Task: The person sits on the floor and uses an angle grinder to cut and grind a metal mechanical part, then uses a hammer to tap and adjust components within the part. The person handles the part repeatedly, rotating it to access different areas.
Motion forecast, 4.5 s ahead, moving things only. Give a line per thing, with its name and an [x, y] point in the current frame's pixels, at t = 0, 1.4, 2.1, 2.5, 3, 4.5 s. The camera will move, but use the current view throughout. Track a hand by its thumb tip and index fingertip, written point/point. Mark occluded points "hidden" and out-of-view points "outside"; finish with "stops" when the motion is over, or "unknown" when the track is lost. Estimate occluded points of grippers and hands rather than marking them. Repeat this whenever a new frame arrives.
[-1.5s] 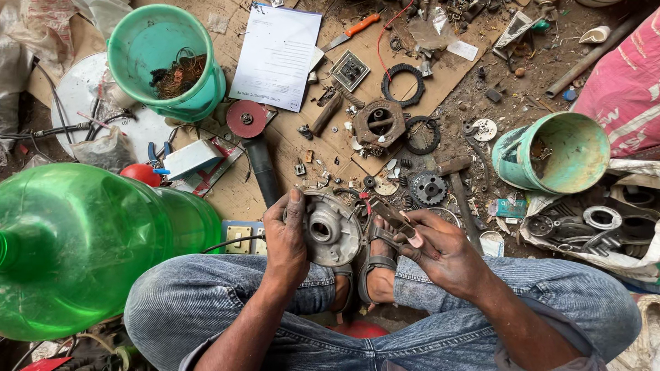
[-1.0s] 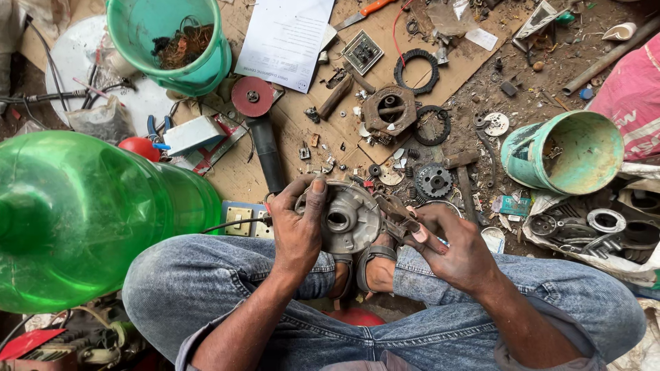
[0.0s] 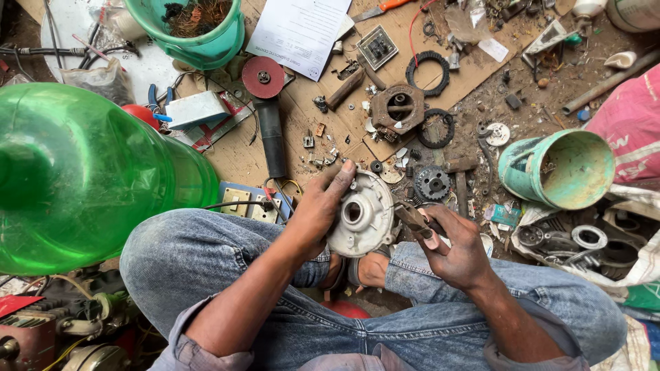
round silver metal housing: [359, 212] [364, 194] [365, 191] [364, 191] [366, 194] [354, 198]
red-handled pliers: [420, 228] [409, 213] [411, 208] [413, 208] [417, 212] [401, 186]
left hand: [350, 162]/[365, 174] [378, 214]/[362, 148] [377, 210]/[364, 148] [376, 210]/[362, 149] [376, 225]/[363, 151] [379, 226]/[352, 156]
right hand: [416, 231]/[419, 215] [404, 238]/[412, 229] [406, 238]/[411, 227] [413, 230]/[428, 206] [416, 229]/[417, 217] [411, 224]/[422, 223]

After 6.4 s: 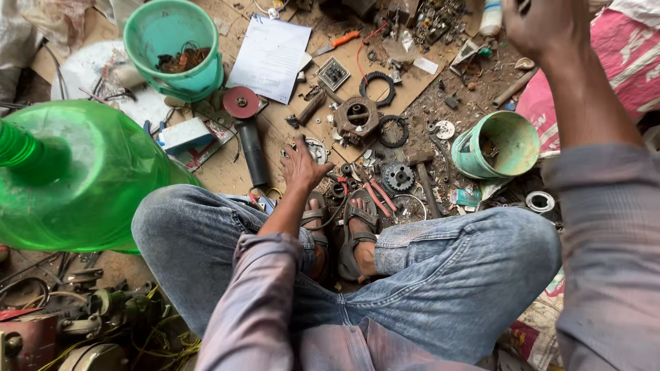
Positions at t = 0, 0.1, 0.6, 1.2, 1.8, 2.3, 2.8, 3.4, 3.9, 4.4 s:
round silver metal housing: [315, 153] [318, 156] [335, 138] [347, 144] stops
angle grinder with red disc: [249, 134] [249, 134] [249, 134] [249, 134] [249, 134] [255, 121] [274, 103] [454, 142] stops
small dark metal ring: [523, 6] [493, 62] [405, 186] [411, 198] [412, 207] [412, 215] [407, 166] hidden hidden hidden
left hand: [333, 167]/[296, 136] [335, 170]/[298, 141] [349, 154]/[315, 135] [347, 163]/[314, 142] [316, 155]/[285, 141] [276, 152]/[248, 148] [303, 138]/[286, 135] [417, 197]/[410, 163] [415, 213]/[418, 189] [342, 153]/[329, 138]
right hand: [506, 22]/[509, 20] [480, 63]/[485, 58] [399, 185]/[400, 181] [403, 197]/[402, 191] [408, 232]/[406, 227] [405, 217]/[403, 212] [397, 164]/[392, 160] [436, 150]/[436, 144] [435, 154]/[439, 150] [435, 162]/[446, 149]

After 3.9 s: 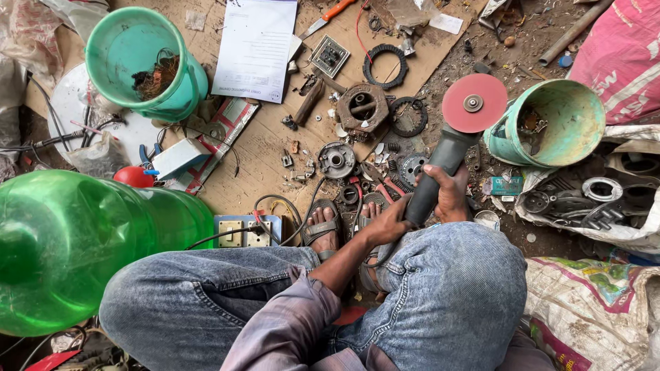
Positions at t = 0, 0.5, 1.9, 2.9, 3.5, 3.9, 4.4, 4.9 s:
round silver metal housing: [336, 160] [338, 155] [370, 115] [367, 116] [375, 140] [363, 118] stops
angle grinder with red disc: [450, 149] [448, 148] [420, 121] [416, 117] [471, 138] [437, 133] [411, 117] [410, 115]
left hand: [415, 228]/[419, 196] [333, 160]/[316, 144] [369, 121]/[348, 108] [366, 122]/[347, 102] [367, 146]/[359, 129] [356, 122]/[333, 117] [366, 125]/[339, 104] [366, 128]/[332, 106]
right hand: [427, 168]/[435, 157] [429, 174]/[445, 154] [412, 146]/[436, 119] [410, 145]/[433, 116] [453, 163]/[473, 142] [425, 163]/[441, 142] [405, 144]/[423, 118] [404, 141]/[423, 113]

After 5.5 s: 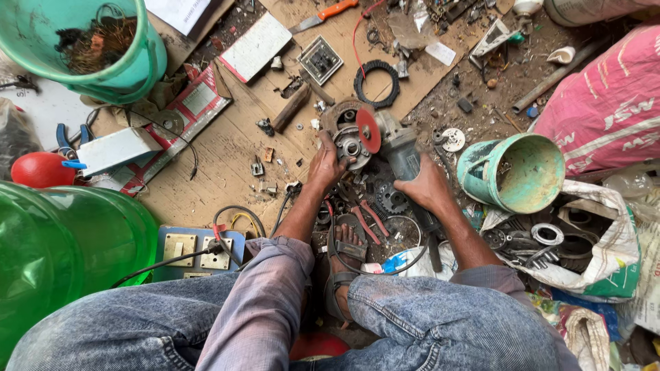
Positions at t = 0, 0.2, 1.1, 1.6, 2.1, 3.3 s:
left hand: [351, 159]/[322, 129] [354, 161]/[324, 129] [359, 159]/[327, 132] [358, 160]/[338, 138] [358, 158]/[328, 132] [354, 157]/[324, 130]

